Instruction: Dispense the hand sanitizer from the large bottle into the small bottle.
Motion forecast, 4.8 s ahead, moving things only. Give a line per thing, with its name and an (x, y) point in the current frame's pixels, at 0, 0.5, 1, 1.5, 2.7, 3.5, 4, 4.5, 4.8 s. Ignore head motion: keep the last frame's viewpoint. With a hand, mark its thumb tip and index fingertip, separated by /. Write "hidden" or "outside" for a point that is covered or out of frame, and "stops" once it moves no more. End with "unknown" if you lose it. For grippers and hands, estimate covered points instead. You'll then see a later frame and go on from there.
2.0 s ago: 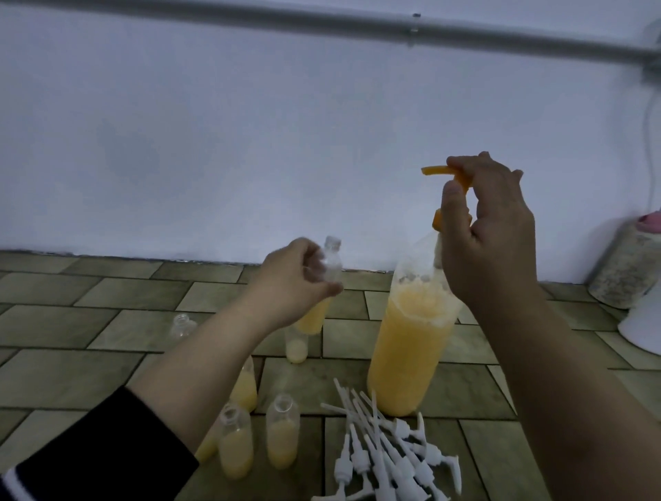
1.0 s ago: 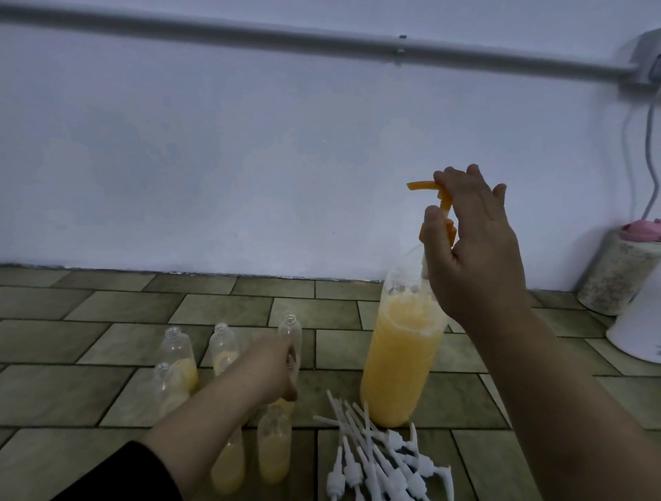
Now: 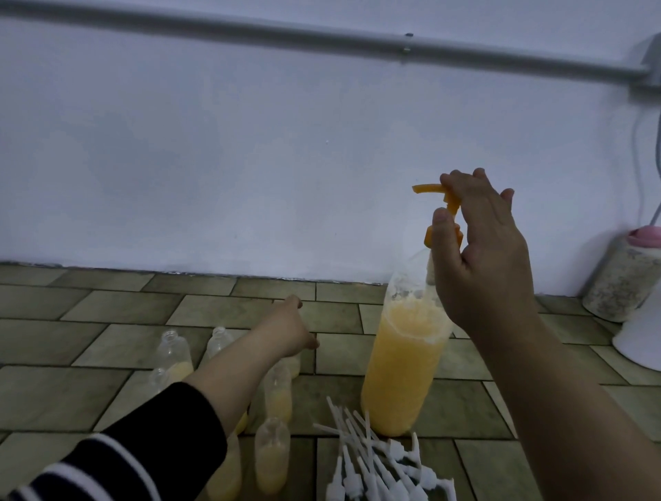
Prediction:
small clear bottle: (291, 353) (291, 347) (279, 283) (322, 236) (389, 200) (385, 200) (379, 207) (385, 207) (380, 223)
orange pump head of the large bottle: (449, 193) (449, 193) (449, 193) (449, 193) (449, 194) (451, 194) (448, 197) (449, 196) (444, 210)
left hand: (322, 340)/(303, 301) (302, 352)/(291, 320) (291, 273)/(279, 262) (334, 212)/(325, 189) (400, 222)/(387, 188) (408, 221)/(396, 187) (406, 221)/(396, 186) (410, 220)/(396, 184) (407, 233)/(395, 197)
right hand: (443, 208)/(443, 173) (445, 209)/(441, 176) (448, 210)/(442, 176) (449, 207)/(440, 175) (432, 209)/(434, 175) (440, 211)/(440, 179) (441, 205)/(437, 179) (434, 206)/(437, 178) (430, 222)/(434, 194)

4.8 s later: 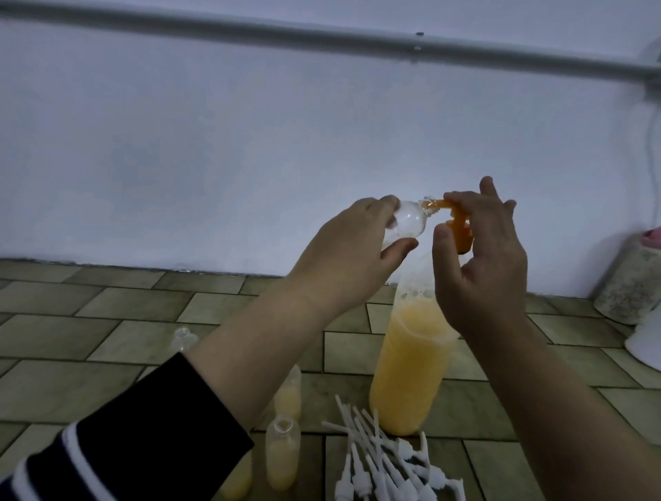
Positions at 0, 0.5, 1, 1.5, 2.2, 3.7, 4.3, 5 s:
small clear bottle: (400, 224) (398, 224) (398, 224) (401, 225) (403, 212) (402, 217) (403, 215) (297, 297)
orange pump head of the large bottle: (456, 211) (453, 211) (452, 211) (454, 213) (460, 199) (456, 205) (460, 200) (462, 195)
left hand: (418, 234)/(406, 198) (414, 234)/(405, 200) (414, 233)/(405, 201) (417, 234)/(408, 200) (418, 221)/(409, 187) (420, 226)/(408, 196) (419, 224)/(410, 188) (322, 291)/(304, 271)
right hand: (442, 222)/(446, 194) (436, 224)/(445, 195) (441, 223)/(443, 197) (451, 226)/(444, 200) (445, 212)/(446, 185) (449, 217)/(443, 191) (457, 204)/(446, 185) (448, 233)/(463, 177)

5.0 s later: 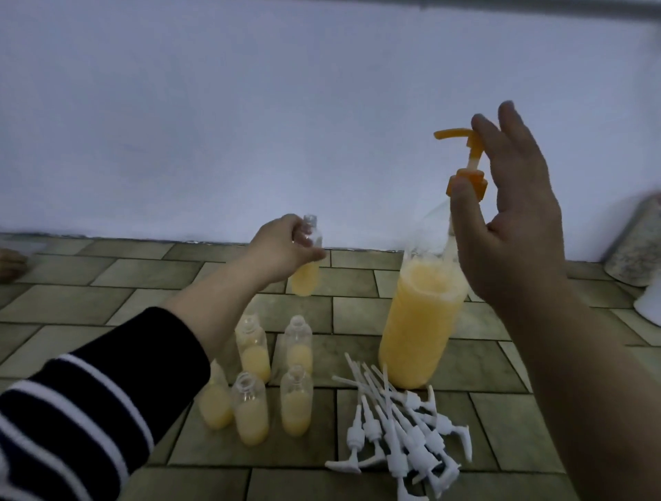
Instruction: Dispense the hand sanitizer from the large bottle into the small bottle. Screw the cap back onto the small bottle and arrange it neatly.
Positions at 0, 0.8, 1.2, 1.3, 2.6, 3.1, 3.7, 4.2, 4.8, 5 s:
small clear bottle: (306, 257) (294, 302) (266, 293) stops
small clear bottle: (215, 398) (215, 398) (215, 398) (215, 398) (183, 384) (214, 361) (228, 349) (248, 346) (275, 330) (281, 327)
white pump cap: hidden hidden hidden hidden (345, 447) (416, 264) (395, 253) (355, 263) (322, 277) (332, 270)
left hand: (331, 250)/(312, 232) (300, 293)/(290, 268) (223, 321)/(225, 309) (198, 363)/(198, 333) (211, 404)/(189, 372) (235, 383)/(227, 325) (242, 372)/(237, 316) (261, 364)/(252, 299) (292, 349)/(283, 283) (296, 338)/(290, 282)
right hand: (461, 177)/(477, 116) (358, 462)/(350, 454) (361, 485)/(344, 451) (358, 467)/(344, 442) outside/(336, 471) (444, 257)/(448, 227) (424, 231)/(419, 199) (364, 243)/(353, 214) (281, 264)/(287, 221) (293, 268)/(307, 208)

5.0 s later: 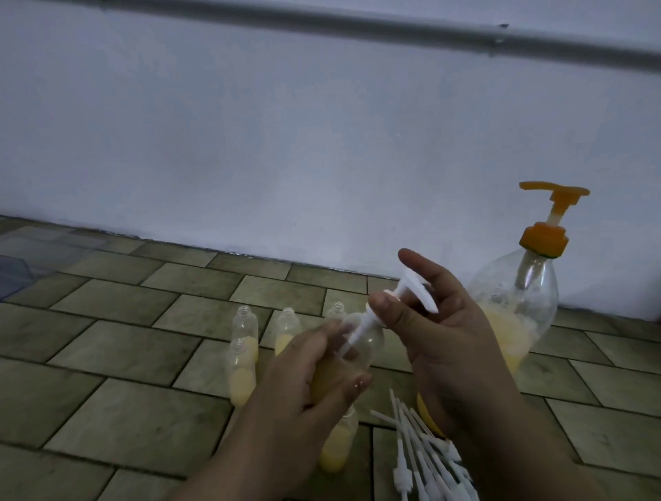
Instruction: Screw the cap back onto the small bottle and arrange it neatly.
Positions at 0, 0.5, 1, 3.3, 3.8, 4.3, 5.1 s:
small clear bottle: (342, 361) (335, 352) (334, 353) (250, 431) stops
small clear bottle: (241, 374) (241, 374) (241, 374) (241, 374) (246, 360) (214, 336) (290, 311)
white pump cap: (384, 304) (365, 293) (362, 296) (242, 398) (242, 398) (242, 398) hidden
white pump cap: (403, 478) (403, 478) (403, 478) (403, 478) (400, 448) (396, 406) (469, 243)
left hand: (375, 381)/(364, 320) (367, 360)/(360, 327) (358, 368)/(365, 326) unknown
right hand: (386, 312)/(388, 248) (391, 313)/(383, 269) (372, 314)/(370, 283) unknown

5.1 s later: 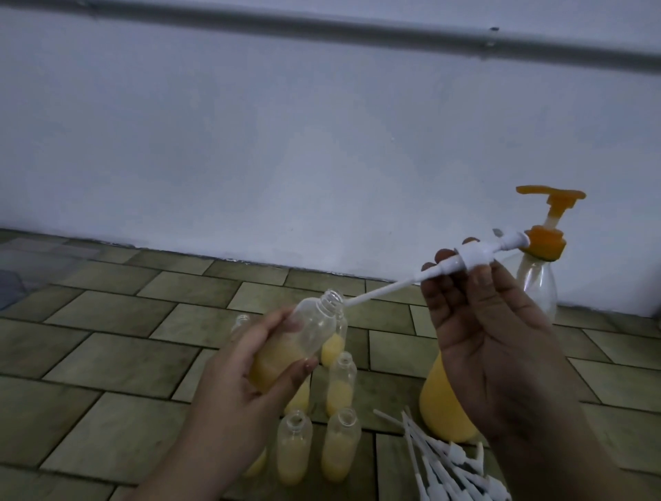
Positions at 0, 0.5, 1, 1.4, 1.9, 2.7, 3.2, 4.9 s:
small clear bottle: (295, 343) (316, 348) (337, 352) (344, 357) (342, 355) (347, 351) (353, 363) (221, 405)
white pump cap: (471, 256) (401, 277) (383, 286) (379, 274) (378, 276) (389, 276) (388, 280) (216, 371)
left hand: (323, 365)/(305, 315) (346, 383)/(332, 307) (364, 382)/(360, 327) (369, 355)/(375, 328) (356, 346)/(370, 326) (370, 351)/(376, 343) (359, 352)/(383, 343) (216, 433)/(222, 386)
right hand: (482, 268)/(459, 241) (412, 290)/(397, 271) (398, 306)/(393, 281) (393, 269)/(372, 251) (385, 264)/(370, 268) (397, 278)/(377, 259) (405, 283)/(372, 260) unknown

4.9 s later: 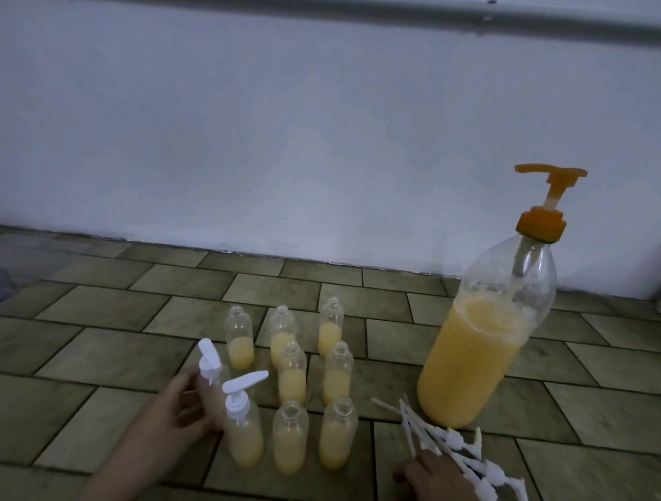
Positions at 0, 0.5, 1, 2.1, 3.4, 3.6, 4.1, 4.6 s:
small clear bottle: (240, 338) hidden hidden (294, 318) (321, 351) (315, 344) (312, 352) (224, 244)
white pump cap: hidden hidden hidden (362, 269) (362, 260) (348, 258) (347, 262) (233, 165)

